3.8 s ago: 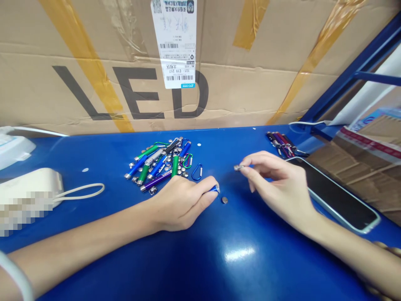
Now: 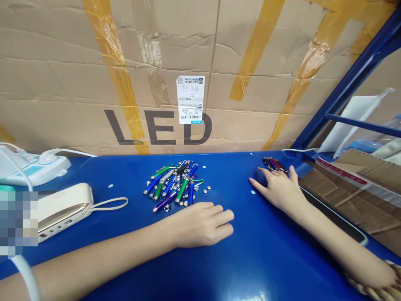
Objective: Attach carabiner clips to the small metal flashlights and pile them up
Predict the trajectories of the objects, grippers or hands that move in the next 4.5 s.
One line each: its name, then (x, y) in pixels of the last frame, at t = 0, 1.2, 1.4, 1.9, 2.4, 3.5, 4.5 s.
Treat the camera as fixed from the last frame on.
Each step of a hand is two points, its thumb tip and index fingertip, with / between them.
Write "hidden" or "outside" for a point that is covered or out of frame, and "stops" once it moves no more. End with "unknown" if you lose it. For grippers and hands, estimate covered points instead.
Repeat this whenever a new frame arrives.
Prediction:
black metal flashlight: hidden (238, 186) (239, 188) (218, 204) (219, 203) (216, 197) (214, 195)
black carabiner clip: hidden (247, 208) (248, 208) (232, 206) (234, 202) (231, 196) (229, 197)
left hand: (226, 224)/(220, 231) (219, 219)/(223, 224) (218, 217)/(224, 223) (222, 205)/(221, 199) (223, 203)/(220, 205) (220, 200)/(223, 197) (219, 195)/(220, 192)
right hand: (251, 178)/(259, 170) (237, 189)/(235, 180) (236, 196)/(236, 182) (231, 210)/(224, 202) (231, 209)/(223, 200) (238, 197)/(229, 191) (231, 197)/(226, 192)

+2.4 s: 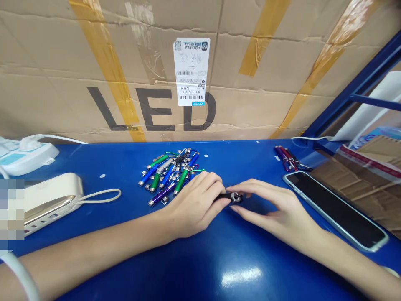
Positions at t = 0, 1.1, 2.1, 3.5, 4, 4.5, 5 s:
black metal flashlight: (223, 197) (220, 191) (217, 188) (217, 196) stops
black carabiner clip: (241, 196) (238, 190) (235, 191) (236, 196) (232, 195) (236, 188) (236, 191)
left hand: (229, 198)/(224, 200) (224, 194)/(227, 191) (224, 189)/(225, 185) (229, 198)/(224, 193) (230, 198)/(222, 190) (224, 195)/(220, 192) (223, 196)/(221, 196)
right hand: (237, 205)/(228, 195) (247, 191)/(236, 185) (237, 191)/(232, 185) (236, 204)/(226, 198) (233, 195)/(229, 197) (241, 188)/(239, 187) (245, 191)/(240, 189)

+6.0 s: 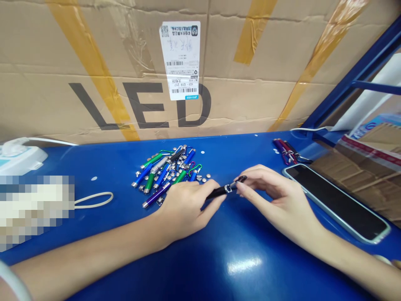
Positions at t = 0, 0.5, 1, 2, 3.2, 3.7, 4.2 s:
black metal flashlight: (216, 192) (208, 196) (210, 202) (212, 203) (212, 197) (215, 187) (215, 189)
black carabiner clip: (239, 181) (224, 198) (227, 195) (227, 204) (231, 195) (229, 187) (230, 190)
left hand: (223, 196)/(219, 195) (215, 193)/(216, 192) (220, 199)/(217, 201) (221, 198)/(216, 204) (218, 192)/(209, 205) (222, 189)/(218, 189) (220, 192)/(218, 190)
right hand: (239, 186)/(236, 184) (229, 202)/(223, 182) (232, 206)/(218, 184) (231, 207)/(216, 186) (232, 201)/(220, 189) (230, 194)/(217, 176) (231, 199)/(220, 183)

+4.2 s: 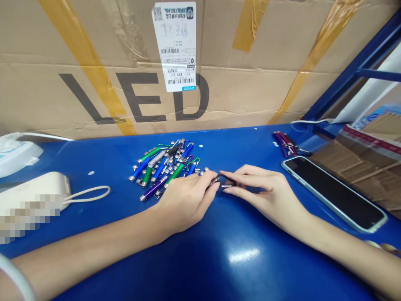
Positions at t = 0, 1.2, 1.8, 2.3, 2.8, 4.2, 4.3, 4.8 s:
black metal flashlight: (212, 181) (212, 191) (216, 189) (222, 199) (213, 185) (228, 185) (225, 185) (230, 175)
black carabiner clip: (227, 182) (226, 184) (226, 179) (226, 169) (206, 171) stops
left hand: (217, 184)/(215, 183) (220, 189)/(211, 193) (219, 191)/(214, 193) (226, 201)/(218, 199) (218, 186)/(213, 182) (239, 252)/(241, 237) (240, 250)/(241, 233) (226, 209)/(218, 204)
right hand: (229, 191)/(218, 176) (228, 192)/(222, 190) (231, 186)/(225, 181) (227, 173)/(223, 175) (226, 177)/(213, 170) (222, 187)/(217, 180) (222, 188)/(214, 183) (231, 171)/(230, 161)

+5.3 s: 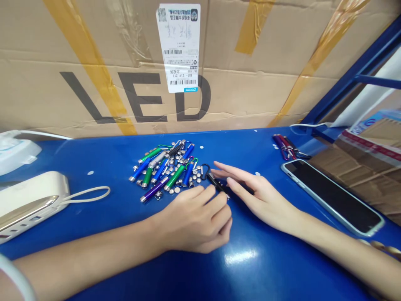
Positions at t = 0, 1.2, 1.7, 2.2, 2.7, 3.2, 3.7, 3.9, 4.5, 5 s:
purple flashlight with carabiner: hidden (274, 150) (243, 163) (222, 175) (226, 179) (230, 186) (219, 184) (219, 180) (220, 184) (215, 174)
left hand: (229, 215)/(225, 209) (221, 200)/(225, 193) (216, 193)/(215, 174) (215, 192)/(215, 172) (215, 188)/(214, 174) (221, 187)/(224, 182) (221, 188)/(222, 184) (217, 183)/(220, 183) (217, 185)/(221, 185) (212, 177)/(216, 174)
right hand: (229, 180)/(216, 162) (262, 155)/(269, 142) (242, 169)/(234, 159) (225, 190)/(223, 173) (232, 184)/(227, 179) (231, 191)/(226, 179) (233, 188)/(221, 175) (234, 186)/(225, 175) (237, 179)/(228, 170) (235, 186)/(223, 176)

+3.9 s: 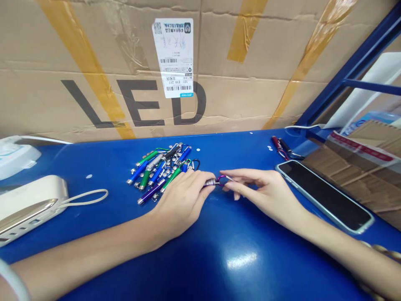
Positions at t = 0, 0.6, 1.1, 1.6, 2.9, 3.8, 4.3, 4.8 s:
purple flashlight with carabiner: (214, 181) (215, 185) (209, 175) (208, 181) (213, 187) (210, 183) (209, 189) (212, 196)
left hand: (212, 184)/(214, 184) (211, 186)/(215, 186) (207, 179)/(211, 176) (210, 183)/(212, 180) (203, 188)/(209, 198) (213, 185)/(213, 180) (214, 187)/(210, 194) (217, 194)/(215, 193)
right hand: (228, 187)/(220, 176) (230, 180)/(222, 171) (228, 187)/(217, 178) (223, 186)/(214, 182) (221, 198)/(222, 196) (229, 189)/(225, 189) (227, 200)/(230, 205) (228, 201)/(233, 213)

